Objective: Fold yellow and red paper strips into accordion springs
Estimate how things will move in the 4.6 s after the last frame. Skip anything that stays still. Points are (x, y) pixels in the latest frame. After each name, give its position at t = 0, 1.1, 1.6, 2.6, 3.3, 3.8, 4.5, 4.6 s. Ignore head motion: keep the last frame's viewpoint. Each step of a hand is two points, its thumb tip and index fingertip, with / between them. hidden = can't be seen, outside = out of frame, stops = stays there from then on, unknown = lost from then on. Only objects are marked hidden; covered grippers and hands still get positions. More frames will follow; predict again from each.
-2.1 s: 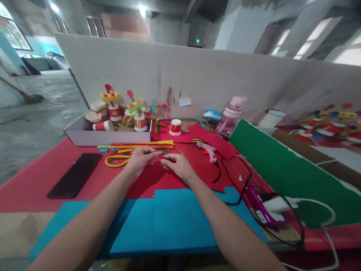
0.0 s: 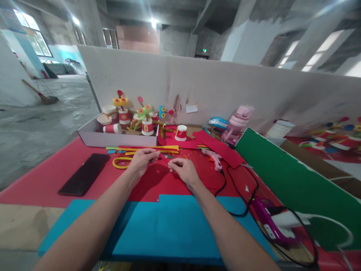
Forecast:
left hand: (161, 152)/(159, 155) (162, 152)/(159, 154) (161, 151)/(158, 154) (149, 143)/(149, 145) (161, 152)/(158, 155) (161, 152)/(157, 154) (164, 154)/(160, 158) (159, 151)/(154, 155)

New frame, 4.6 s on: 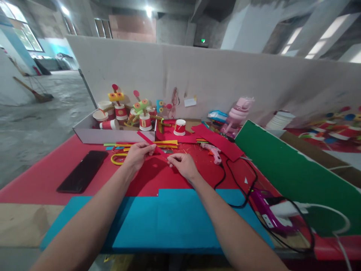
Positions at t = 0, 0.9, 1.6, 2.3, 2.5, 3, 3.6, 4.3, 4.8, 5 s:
red paper strip: (160, 151) (156, 146) (154, 144) (153, 143) (153, 143) (154, 145) (154, 145) (169, 149) (166, 152) (172, 152)
left hand: (157, 146)/(152, 150) (159, 146)/(156, 150) (159, 146)/(155, 150) (159, 146)/(155, 150) (159, 145)/(155, 150) (166, 152)/(161, 155) (148, 145)/(148, 145) (176, 151)/(173, 153) (173, 153)/(173, 153) (168, 149)/(167, 149)
right hand: (167, 157)/(167, 162) (167, 158)/(166, 155) (166, 157)/(166, 153) (168, 155)/(168, 156) (168, 155)/(168, 157) (168, 157)/(168, 159) (170, 157)/(170, 161) (175, 153)/(172, 156) (174, 152)/(167, 145) (176, 154)/(168, 148)

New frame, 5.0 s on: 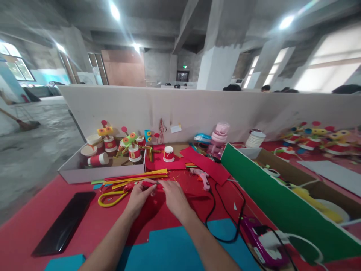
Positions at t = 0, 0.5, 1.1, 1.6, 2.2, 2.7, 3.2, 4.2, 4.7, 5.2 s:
red paper strip: (161, 187) (163, 190) (162, 188) (188, 192) (177, 164) (177, 162) (178, 162) (172, 166) stops
left hand: (157, 186)/(156, 184) (157, 189)/(158, 184) (159, 188)/(157, 182) (157, 192)/(157, 194) (158, 187)/(157, 189) (160, 189)/(159, 193) (160, 192)/(158, 195) (161, 191)/(159, 198) stops
right hand: (165, 189)/(157, 183) (162, 190)/(158, 185) (162, 188)/(158, 188) (162, 190)/(160, 193) (160, 184)/(158, 188) (160, 186)/(158, 190) (164, 182)/(164, 189) (166, 179)/(162, 181) stops

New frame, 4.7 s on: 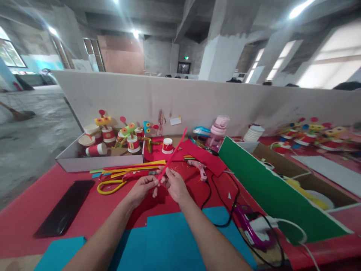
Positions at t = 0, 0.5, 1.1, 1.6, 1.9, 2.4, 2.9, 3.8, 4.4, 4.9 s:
red paper strip: (172, 156) (171, 158) (170, 165) (166, 171) (164, 172) (164, 172) (164, 178) (157, 176) (127, 172) (126, 172)
left hand: (160, 180)/(159, 186) (161, 180)/(160, 187) (162, 181)/(160, 188) (159, 180)/(158, 186) (161, 183)/(162, 189) (160, 183)/(162, 190) (162, 190)/(163, 198) (153, 173)/(156, 175) (141, 166)/(142, 169) (142, 167)/(142, 170)
right hand: (166, 169)/(161, 168) (167, 169)/(162, 168) (169, 167)/(166, 173) (160, 175)/(162, 179) (160, 175)/(164, 180) (158, 177)/(162, 181) (166, 171)/(169, 175) (157, 177)/(159, 177) (168, 172)/(168, 164) (169, 170)/(169, 171)

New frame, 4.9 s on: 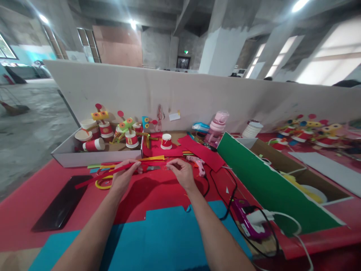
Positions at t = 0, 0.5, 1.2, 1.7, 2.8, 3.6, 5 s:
red paper strip: (124, 167) (124, 166) (128, 164) (126, 157) (124, 160) stops
left hand: (140, 162)/(140, 165) (139, 162)/(139, 165) (139, 162)/(139, 166) (150, 170)/(148, 172) (153, 171)/(152, 173) (156, 174)/(156, 172) (154, 171)/(153, 171)
right hand: (168, 165)/(167, 166) (167, 164)/(169, 166) (166, 166)/(167, 159) (161, 170)/(159, 169) (156, 173)/(157, 172) stops

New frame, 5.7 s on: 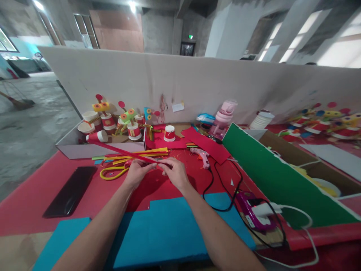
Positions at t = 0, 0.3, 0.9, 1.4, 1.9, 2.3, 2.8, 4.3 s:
red paper strip: (124, 152) (124, 154) (122, 158) (127, 155) (133, 156) (137, 155) (142, 157) (147, 158)

